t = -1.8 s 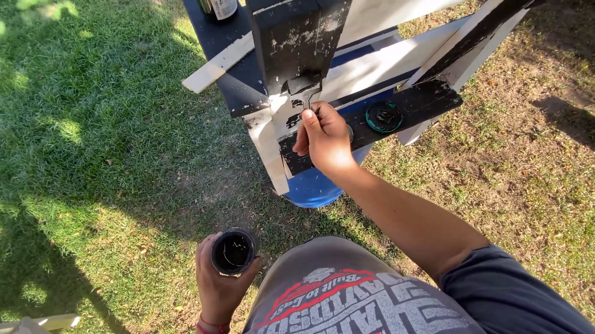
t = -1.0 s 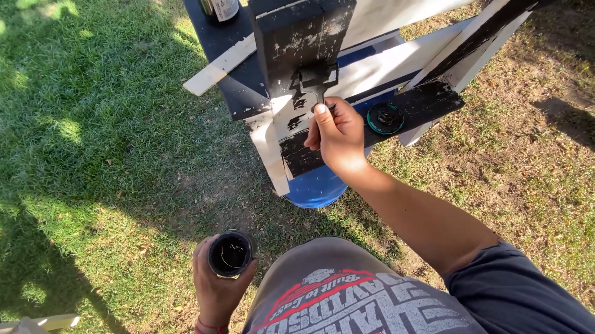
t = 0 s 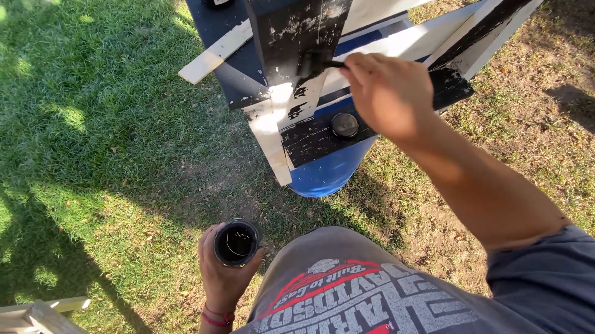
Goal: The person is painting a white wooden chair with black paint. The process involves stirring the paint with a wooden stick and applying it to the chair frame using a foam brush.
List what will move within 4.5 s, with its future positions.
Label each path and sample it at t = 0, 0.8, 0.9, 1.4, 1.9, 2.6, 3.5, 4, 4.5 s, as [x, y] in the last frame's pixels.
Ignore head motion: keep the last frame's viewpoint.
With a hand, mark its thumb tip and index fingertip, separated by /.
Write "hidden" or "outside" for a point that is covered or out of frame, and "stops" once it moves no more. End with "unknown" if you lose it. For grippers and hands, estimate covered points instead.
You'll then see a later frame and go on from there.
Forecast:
small black foam paint roller: [327, 64] [340, 56] [344, 60] [336, 73] [329, 75] [332, 61] [346, 44] [375, 12] [349, 14]
right hand: [342, 66]/[346, 66] [349, 64]/[350, 60] [355, 76]/[356, 73] [336, 86]/[329, 98] [328, 96]/[322, 107] [331, 76]/[326, 94] [348, 64]/[342, 78] [393, 20]/[398, 17] [365, 14]/[370, 14]

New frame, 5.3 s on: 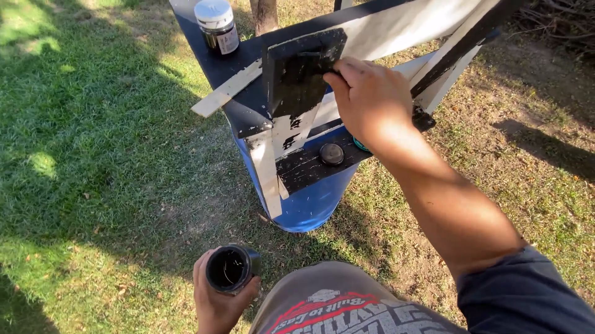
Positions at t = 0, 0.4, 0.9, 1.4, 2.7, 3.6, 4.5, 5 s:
small black foam paint roller: [322, 67] [313, 68] [323, 68] [318, 79] [343, 78] [359, 79] [344, 70] [351, 66]
dark cup of black paint: [232, 268] [233, 267] [229, 270] [226, 269] [235, 256] [229, 263] [230, 272] [232, 268]
left hand: [255, 281]/[221, 252] [255, 280]/[220, 249] [254, 282]/[218, 253] [251, 283]/[216, 253] [260, 268]/[223, 239] [255, 274]/[214, 246] [256, 281]/[216, 256] [258, 279]/[217, 252]
right hand: [328, 72]/[334, 73] [319, 75]/[327, 66] [333, 69]/[341, 72] [323, 92]/[325, 98] [341, 95]/[339, 112] [377, 79]/[380, 78] [356, 74]/[354, 64] [365, 72]/[364, 61]

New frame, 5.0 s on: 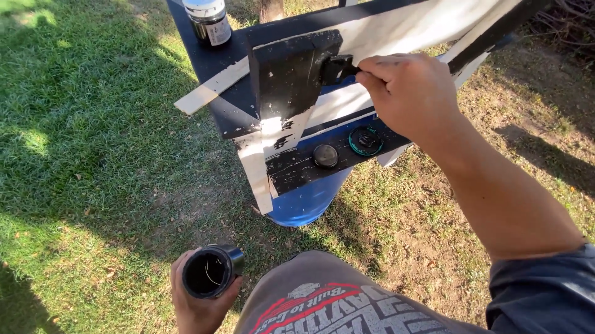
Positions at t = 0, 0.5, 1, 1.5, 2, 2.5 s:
small black foam paint roller: [346, 69] [337, 72] [339, 66] [334, 62] [383, 30] [356, 39]
right hand: [360, 76]/[361, 64] [349, 81]/[350, 65] [350, 75]/[353, 59] [347, 70]/[347, 57] [403, 40]/[402, 32] [402, 54]/[369, 28]

